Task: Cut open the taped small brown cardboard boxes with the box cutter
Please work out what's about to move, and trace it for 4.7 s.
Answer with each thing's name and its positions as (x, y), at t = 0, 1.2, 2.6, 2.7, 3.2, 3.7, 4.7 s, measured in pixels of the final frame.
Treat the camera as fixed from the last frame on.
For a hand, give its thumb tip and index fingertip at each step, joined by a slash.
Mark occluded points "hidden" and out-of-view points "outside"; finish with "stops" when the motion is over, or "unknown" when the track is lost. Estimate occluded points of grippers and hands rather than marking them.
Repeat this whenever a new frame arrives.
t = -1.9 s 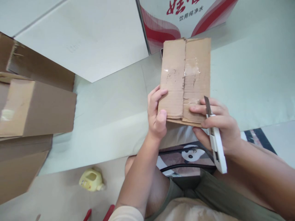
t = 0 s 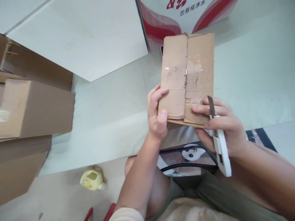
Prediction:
right hand: (196, 127)/(202, 131) (196, 127)/(203, 133) (196, 127)/(203, 134) (196, 127)/(203, 134) (197, 127)/(204, 136) stops

